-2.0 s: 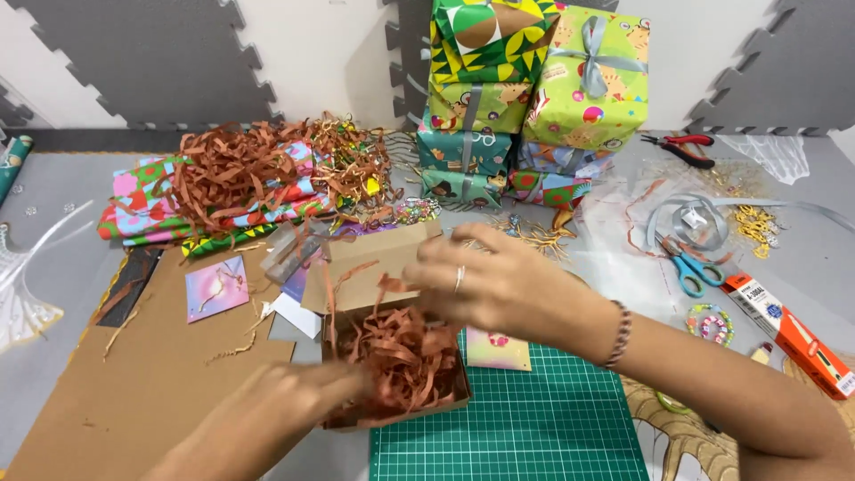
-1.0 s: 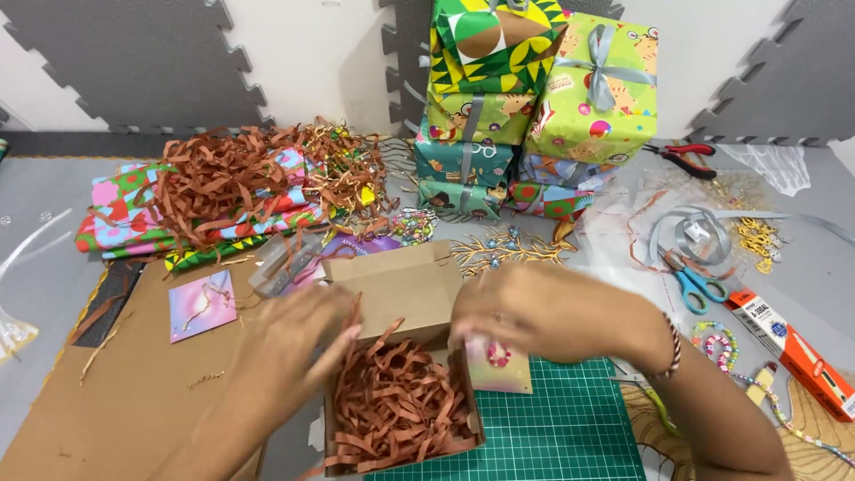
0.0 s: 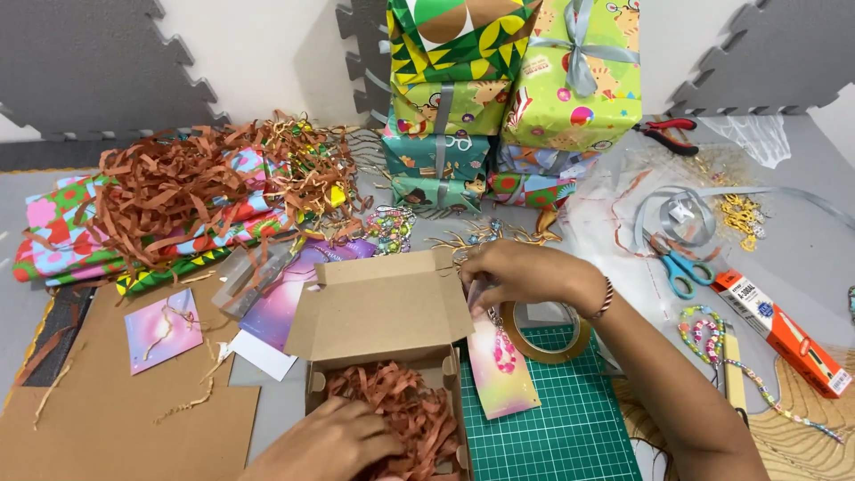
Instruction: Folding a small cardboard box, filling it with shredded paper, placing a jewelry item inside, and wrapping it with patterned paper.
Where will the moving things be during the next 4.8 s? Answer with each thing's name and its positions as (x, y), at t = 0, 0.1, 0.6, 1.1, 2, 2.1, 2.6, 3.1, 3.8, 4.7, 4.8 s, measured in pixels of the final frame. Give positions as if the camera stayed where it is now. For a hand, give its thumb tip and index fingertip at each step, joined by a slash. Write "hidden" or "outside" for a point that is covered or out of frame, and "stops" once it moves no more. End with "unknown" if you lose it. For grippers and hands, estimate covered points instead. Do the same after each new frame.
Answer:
small brown cardboard box: (383, 387) (383, 387) (383, 387) (388, 386) (409, 379) (408, 375) (405, 377) (401, 378) (401, 378) (391, 350) (395, 369)
pastel card with pink bead charm: (498, 354) (502, 357) (493, 345) (502, 329) (475, 344) (443, 360) (429, 375) (421, 403) (420, 407) (405, 400) (405, 400)
handful of brown shredded paper: (390, 417) (393, 417) (396, 419) (381, 361) (381, 361) (381, 361) (381, 361) (381, 361) (381, 361) (381, 361) hidden
left hand: outside/(400, 453) (390, 452)/(392, 436) (374, 409)/(406, 362) outside (333, 362)/(344, 350) (315, 343)/(333, 342) (386, 435)/(374, 388) (396, 418)/(386, 408) (373, 427)/(393, 426) (378, 342)/(339, 311) (386, 368)/(418, 345)
right hand: (477, 309)/(483, 298) (476, 308)/(489, 301) (513, 291)/(508, 296) (534, 258)/(530, 263) (512, 277)/(508, 283) (463, 298)/(465, 307) (474, 312)/(448, 332) (452, 342)/(446, 325) (444, 384)/(468, 368) (474, 282)/(464, 265) (471, 311)/(461, 299)

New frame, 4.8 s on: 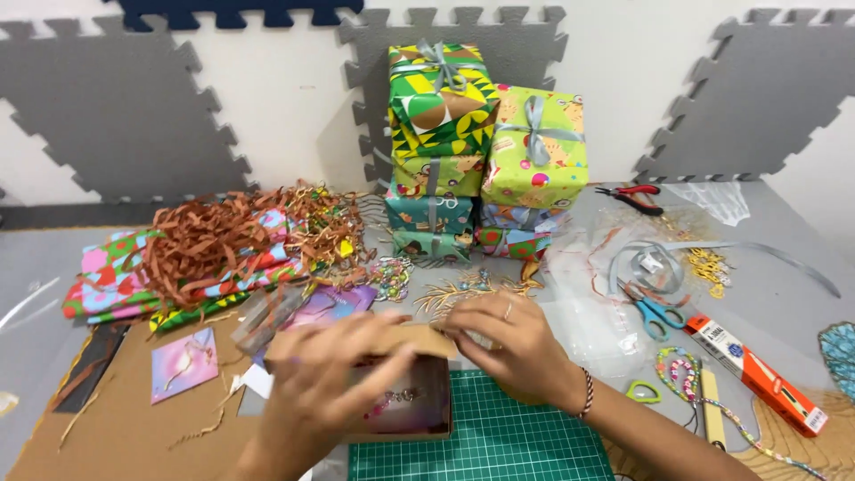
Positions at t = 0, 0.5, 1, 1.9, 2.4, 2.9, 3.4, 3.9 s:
small brown cardboard box: (387, 378) (394, 368) (387, 370) (384, 370) (384, 372) (383, 371) (381, 373) (417, 376)
left hand: (380, 374)/(406, 354) (452, 404)/(436, 371) (451, 390)/(434, 373) (451, 409)/(431, 395) (464, 423)/(445, 407) (457, 419)/(445, 406) (438, 426)/(443, 401) (387, 435)/(400, 338)
right hand: (453, 334)/(444, 324) (456, 364)/(452, 361) (446, 384)/(444, 380) (449, 397)/(451, 392) (448, 409)/(447, 382) (439, 417)/(435, 370) (459, 428)/(430, 381) (482, 326)/(460, 302)

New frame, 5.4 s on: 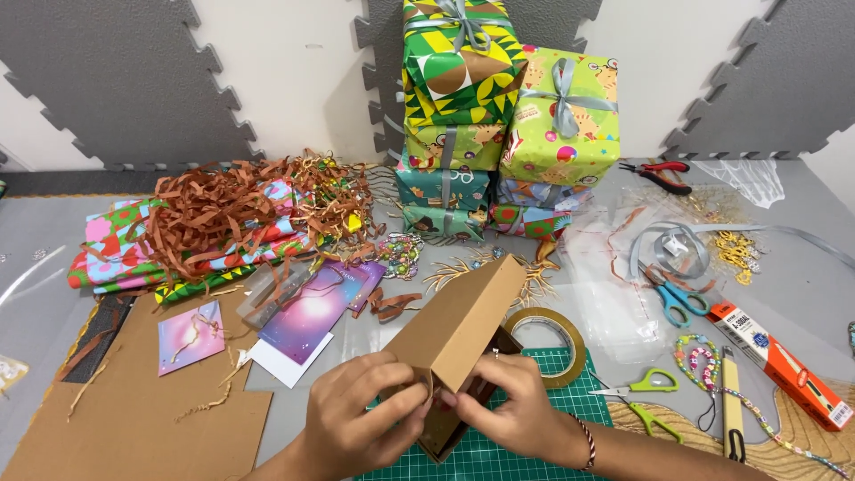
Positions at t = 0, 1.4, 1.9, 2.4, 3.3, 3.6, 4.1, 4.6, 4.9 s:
small brown cardboard box: (454, 350) (451, 353) (451, 351) (438, 348) (443, 372) stops
left hand: (422, 394)/(419, 393) (430, 386)/(420, 387) (425, 390)/(416, 355) (388, 395)/(394, 371) (387, 443)/(410, 416) (383, 433)/(406, 412) (384, 433)/(399, 402) (381, 424)/(400, 400) (382, 424)/(399, 401)
right hand: (444, 392)/(450, 392) (454, 389)/(454, 398) (438, 398)/(416, 387) (507, 353)/(478, 315) (533, 420)/(493, 378) (525, 405)/(502, 382) (534, 407)/(508, 390) (518, 395)/(499, 388) (508, 412)/(498, 399)

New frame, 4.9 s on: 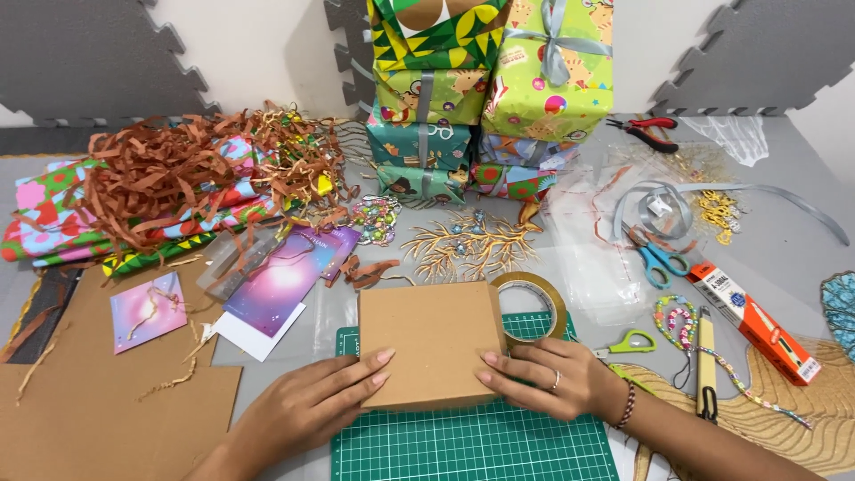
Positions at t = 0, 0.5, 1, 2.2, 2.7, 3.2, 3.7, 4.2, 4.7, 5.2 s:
small brown cardboard box: (430, 342) (435, 343) (433, 347) (430, 358) (428, 358) (428, 368) stops
large pile of brown shredded paper: (158, 174) (158, 174) (158, 174) (166, 172) (291, 116) (279, 126) stops
floral wrapping paper sheet: (123, 224) (123, 224) (123, 224) (123, 224) (123, 224) (146, 201) (130, 184) (132, 151) (140, 189) (145, 155)
folded floral wrapping paper: (56, 196) (56, 196) (56, 196) (56, 196) (56, 196) (124, 175) (115, 168) (116, 167) (117, 166) hidden
green and yellow wrapping paper: (155, 255) (155, 255) (155, 255) (155, 255) (155, 255) (155, 255) (182, 202) (206, 146) (203, 235) (188, 234)
left hand: (365, 400)/(382, 376) (339, 343)/(325, 280) (370, 345)/(362, 300) (163, 207)/(73, 159) (276, 103)/(256, 52) (176, 246)/(175, 214) (151, 202)/(164, 194) (117, 161)/(118, 153) (202, 226)/(183, 206) (91, 133)/(97, 129)
right hand: (496, 383)/(485, 371) (524, 316)/(522, 257) (490, 334)/(498, 282) (482, 339)/(486, 289) (480, 339)/(478, 292) (479, 347)/(474, 297) (478, 347)/(473, 299) stops

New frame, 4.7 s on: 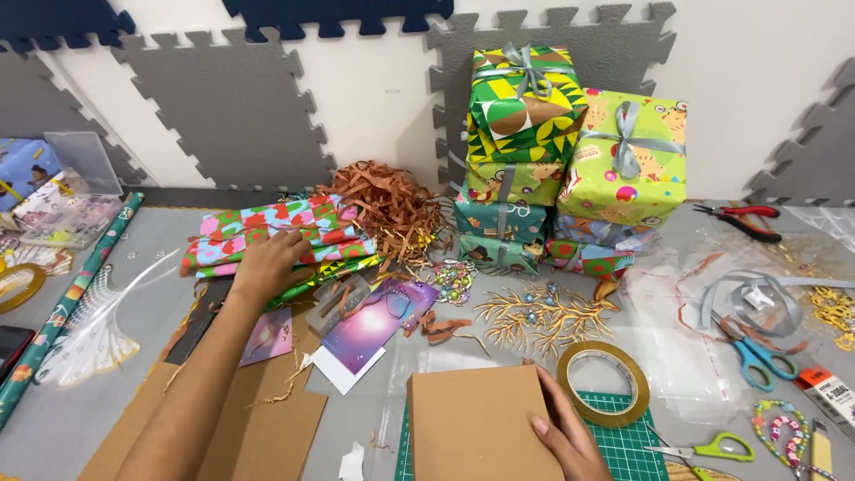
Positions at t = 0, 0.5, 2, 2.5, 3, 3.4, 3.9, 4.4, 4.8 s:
small brown cardboard box: (484, 425) (482, 426) outside outside outside outside outside outside outside
floral wrapping paper sheet: (278, 238) (289, 214) (253, 340) outside outside outside outside outside outside
folded floral wrapping paper: (267, 220) hidden hidden (265, 264) stops
left hand: (311, 271)/(301, 253) (257, 197)/(261, 195) (161, 212)/(171, 222) (347, 414)/(326, 390) outside outside outside outside outside
right hand: (533, 414)/(531, 365) (532, 415)/(529, 366) outside/(553, 474) outside outside outside outside outside outside

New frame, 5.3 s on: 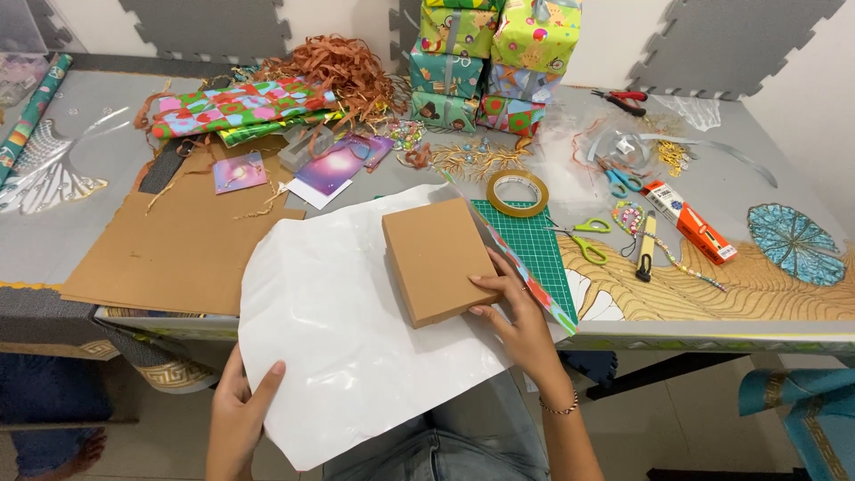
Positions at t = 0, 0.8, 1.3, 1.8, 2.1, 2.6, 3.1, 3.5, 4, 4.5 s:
small brown cardboard box: (440, 261) (433, 277) (432, 277) (438, 280) (446, 269) (458, 253) (475, 253) hidden hidden hidden
floral wrapping paper sheet: (391, 318) (390, 327) (395, 325) (450, 310) (434, 273) (436, 288) (446, 286) (451, 291) stops
left hand: (278, 362)/(261, 327) (276, 364)/(239, 329) (285, 350)/(260, 306) (391, 297)/(373, 221) (512, 266)/(522, 248) (412, 281)/(400, 239) (454, 290)/(456, 251) (471, 289)/(481, 252) (492, 268)/(476, 264) (500, 266)/(464, 266)
right hand: (474, 307)/(472, 281) (478, 313)/(468, 291) (473, 315)/(467, 294) (473, 319)/(468, 298) (510, 318)/(511, 326) (478, 318)/(474, 305) (473, 329)/(477, 276) (491, 327)/(477, 287) (504, 329)/(495, 329) (536, 317)/(531, 323)

